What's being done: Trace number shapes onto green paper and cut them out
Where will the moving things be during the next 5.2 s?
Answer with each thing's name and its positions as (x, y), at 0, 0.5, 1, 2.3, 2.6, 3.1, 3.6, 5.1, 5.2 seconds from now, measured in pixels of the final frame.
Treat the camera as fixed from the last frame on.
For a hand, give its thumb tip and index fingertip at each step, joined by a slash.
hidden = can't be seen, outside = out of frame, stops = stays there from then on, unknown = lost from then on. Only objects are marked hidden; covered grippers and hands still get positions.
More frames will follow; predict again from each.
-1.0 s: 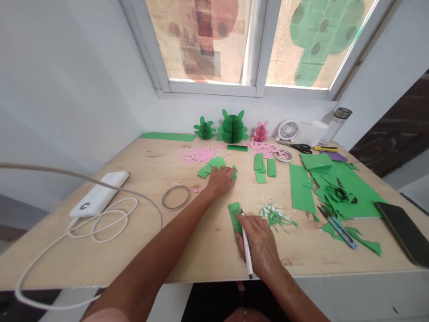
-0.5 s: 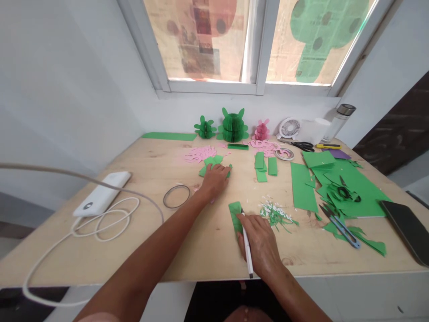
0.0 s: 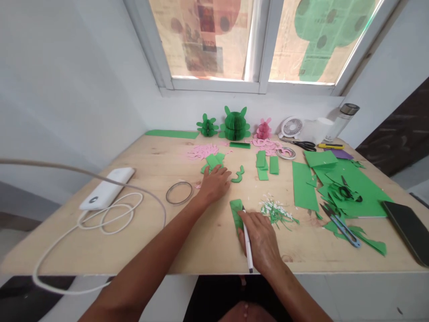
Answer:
white marker pen: (247, 242) (248, 242) (247, 242) (255, 239) (253, 239) (250, 241) (288, 200) (287, 189) (287, 189)
green paper strip with traced numbers: (237, 214) (237, 214) (237, 214) (238, 218) (239, 217) (240, 218) (240, 204) (241, 209) (241, 209)
blue-handled thread snips: (342, 225) (342, 225) (342, 225) (342, 225) (342, 225) (342, 225) (342, 225) (330, 212) (330, 212)
left hand: (227, 181)/(231, 175) (214, 198)/(221, 190) (214, 183)/(227, 179) (223, 192)/(226, 192) (232, 205)/(232, 201) (231, 204)/(230, 205) (231, 195)/(229, 192) (235, 194)/(233, 191) (235, 194)/(234, 191)
right hand: (243, 227)/(236, 214) (244, 227)/(236, 215) (244, 227)/(236, 216) (248, 224)/(243, 209) (248, 224)/(242, 209) (247, 224)/(241, 210) (285, 193)/(281, 184) (331, 216)/(333, 218) (330, 217)/(332, 216)

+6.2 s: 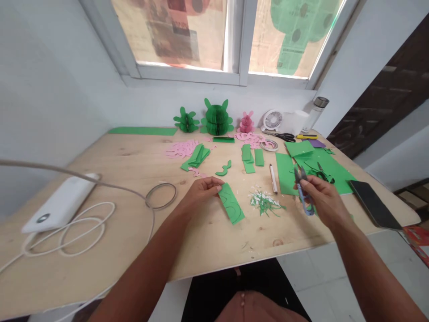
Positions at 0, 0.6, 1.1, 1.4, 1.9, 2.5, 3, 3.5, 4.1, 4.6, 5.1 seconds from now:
green paper strip with traced numbers: (231, 203) (242, 191) (241, 184) (237, 180) (224, 169) (220, 169) (216, 167) (216, 169) stops
blue-handled thread snips: (304, 189) (252, 179) (253, 171) (252, 172) (248, 175) (247, 173) (236, 181) (232, 183) (229, 184) stops
left hand: (226, 188)/(224, 187) (236, 175)/(233, 169) (240, 181)/(236, 185) (239, 182)/(235, 186) (231, 174)/(229, 176) (232, 174)/(231, 178) (228, 171)/(224, 175) (230, 173)/(227, 176) stops
right hand: (300, 181)/(298, 187) (240, 176)/(239, 172) (241, 175)/(244, 170) (244, 171)/(244, 169) (240, 177)/(243, 178) (249, 169)/(241, 176) (238, 177)/(232, 187) (236, 178)/(232, 189) stops

